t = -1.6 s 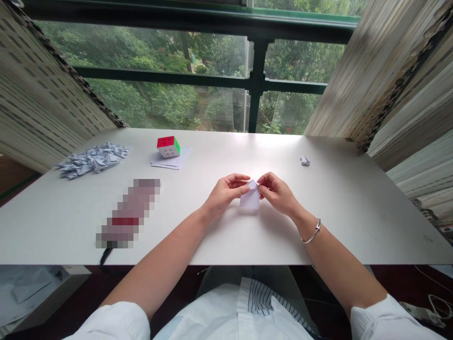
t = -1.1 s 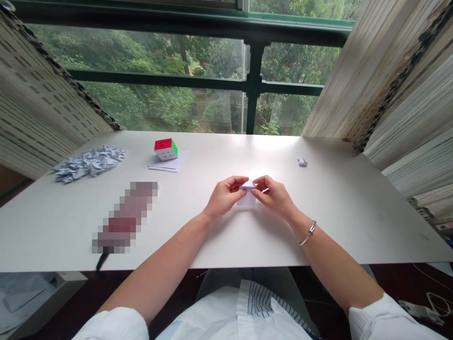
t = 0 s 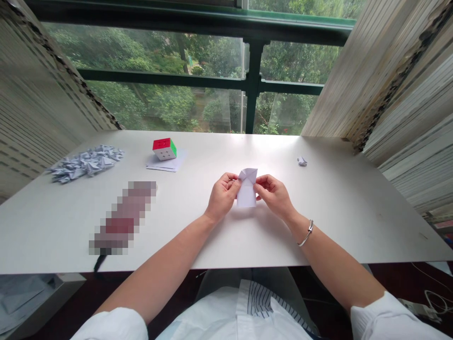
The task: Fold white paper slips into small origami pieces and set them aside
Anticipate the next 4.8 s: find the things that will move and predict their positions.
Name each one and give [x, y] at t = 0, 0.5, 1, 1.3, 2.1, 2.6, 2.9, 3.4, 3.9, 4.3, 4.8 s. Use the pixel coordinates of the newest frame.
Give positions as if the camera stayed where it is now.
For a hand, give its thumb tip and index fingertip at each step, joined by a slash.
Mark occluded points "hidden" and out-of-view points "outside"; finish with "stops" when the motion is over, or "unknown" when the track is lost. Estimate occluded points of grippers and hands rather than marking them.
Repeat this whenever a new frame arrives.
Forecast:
white folded paper slip: [246, 188] [248, 190] [247, 193] [249, 196] [254, 201] [251, 203] [247, 199] [251, 195] [249, 198] [248, 195] [250, 194]
left hand: [244, 180]/[239, 181] [247, 183]/[243, 183] [248, 185]/[246, 186] [251, 187]/[247, 188] [250, 188]/[248, 192] [251, 191]/[249, 193] [247, 185]/[245, 189] [247, 185]/[247, 186] [248, 185]/[245, 189] [245, 182]/[245, 184] [247, 185]/[247, 177]
right hand: [254, 186]/[254, 185] [254, 189]/[253, 185] [254, 188]/[253, 187] [254, 189]/[254, 191] [255, 188]/[258, 194] [253, 191]/[254, 196] [256, 188]/[255, 186] [254, 190]/[254, 188] [253, 191]/[252, 190] [255, 193]/[247, 187] [254, 190]/[252, 187]

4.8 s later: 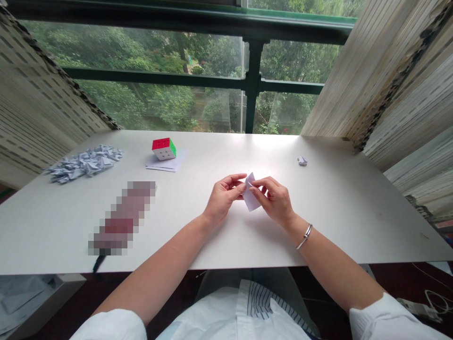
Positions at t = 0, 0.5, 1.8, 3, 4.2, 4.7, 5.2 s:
left hand: [247, 185]/[246, 177] [247, 184]/[246, 179] [247, 184]/[245, 184] [252, 193]/[252, 189] [247, 187]/[242, 185] [248, 189]/[245, 187] [250, 191]/[248, 189]
right hand: [254, 190]/[252, 187] [256, 187]/[252, 185] [254, 187]/[259, 189] [259, 181]/[257, 186] [254, 186]/[253, 188] stops

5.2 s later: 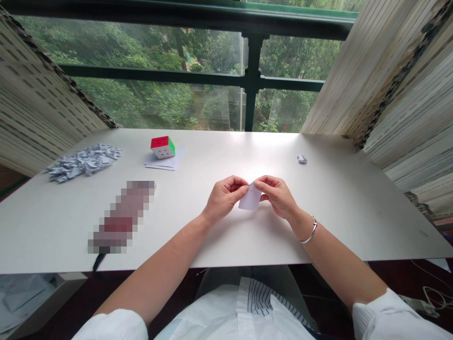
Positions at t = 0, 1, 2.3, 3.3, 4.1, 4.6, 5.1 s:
white folded paper slip: [250, 196] [249, 199] [248, 205] [245, 202] [250, 197] [252, 191] [247, 188]
right hand: [255, 183]/[255, 187] [254, 182]/[253, 185] [250, 190]/[256, 196] [252, 193]/[254, 194] [252, 185]/[253, 189] [257, 180]/[259, 184] [253, 186]/[251, 177]

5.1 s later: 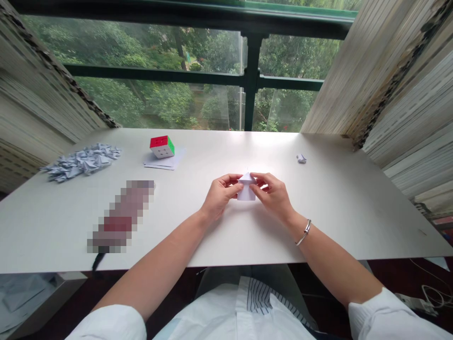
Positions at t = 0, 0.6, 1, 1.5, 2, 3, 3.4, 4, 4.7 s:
white folded paper slip: [246, 188] [249, 189] [249, 191] [245, 185] [245, 187] [245, 192] [245, 195] [247, 197] [251, 199]
left hand: [244, 185]/[244, 178] [247, 185]/[246, 180] [244, 185]/[247, 180] [239, 177]/[238, 176] [241, 177]/[243, 179] [247, 183]/[245, 184] [248, 184]/[246, 186] [246, 182]/[246, 186] [247, 188]/[248, 192]
right hand: [252, 186]/[250, 176] [253, 181]/[249, 180] [253, 181]/[250, 179] [251, 183]/[249, 181] [252, 185]/[250, 182] [253, 183]/[252, 187] [251, 185]/[252, 192] stops

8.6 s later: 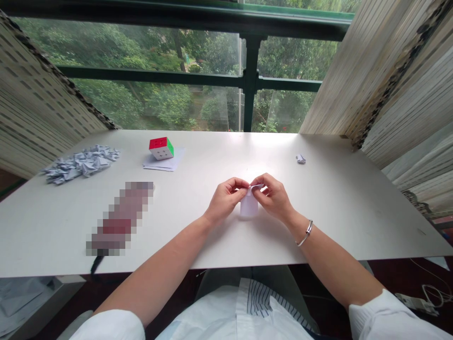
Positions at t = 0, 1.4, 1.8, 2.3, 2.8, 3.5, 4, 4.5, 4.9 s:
white folded paper slip: [249, 201] [247, 202] [252, 200] [244, 195] [246, 192] [244, 189] [246, 195] stops
left hand: [249, 191]/[249, 188] [250, 189]/[242, 188] [252, 192]/[246, 186] [247, 190]/[240, 186] [251, 195]/[248, 187] stops

